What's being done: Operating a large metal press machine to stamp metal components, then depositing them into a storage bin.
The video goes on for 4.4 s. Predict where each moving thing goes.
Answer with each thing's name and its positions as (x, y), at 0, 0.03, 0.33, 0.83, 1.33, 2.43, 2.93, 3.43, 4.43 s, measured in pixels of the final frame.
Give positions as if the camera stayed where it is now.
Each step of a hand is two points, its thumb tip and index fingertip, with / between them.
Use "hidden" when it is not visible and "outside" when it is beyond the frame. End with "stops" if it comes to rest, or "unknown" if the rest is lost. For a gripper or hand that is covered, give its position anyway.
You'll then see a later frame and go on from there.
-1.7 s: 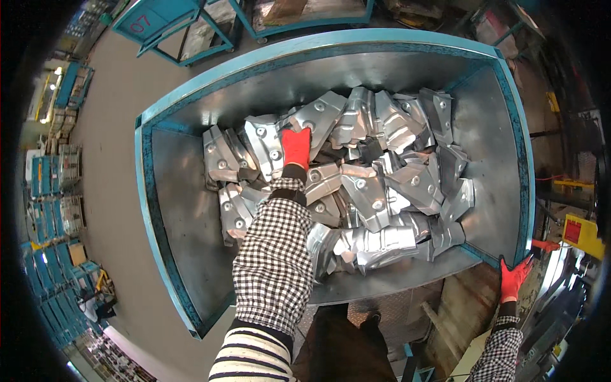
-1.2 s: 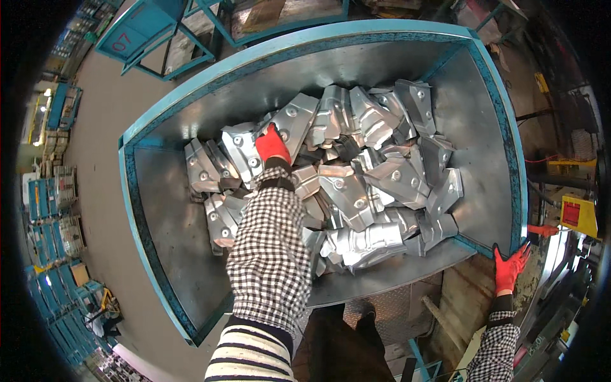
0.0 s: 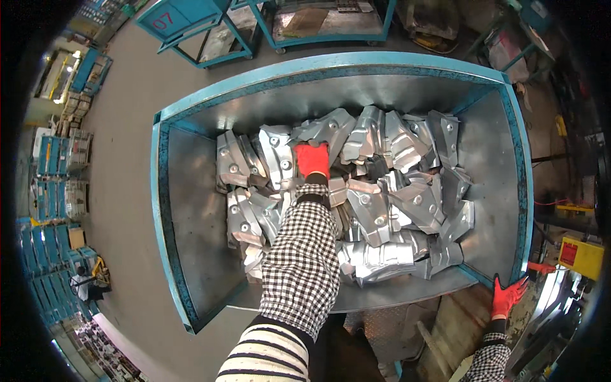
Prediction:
left hand: (323, 140)/(304, 140) (323, 142)/(304, 142) (323, 144)/(310, 145) (319, 144)/(309, 152) (351, 248)/(341, 226) (404, 349)/(395, 343) outside outside outside

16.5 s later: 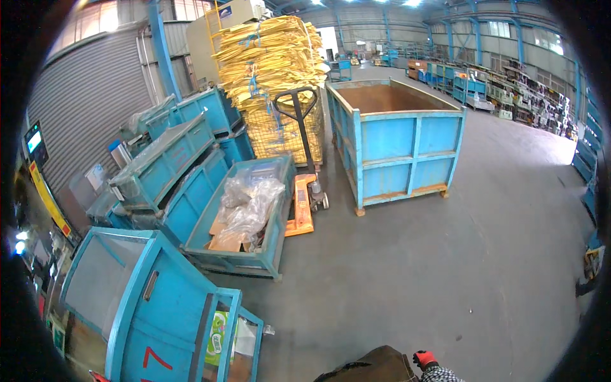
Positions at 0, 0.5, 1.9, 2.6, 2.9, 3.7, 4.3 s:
right hand: (415, 353)/(413, 356) (412, 355)/(410, 357) (410, 350)/(407, 354) (409, 352)/(406, 355) stops

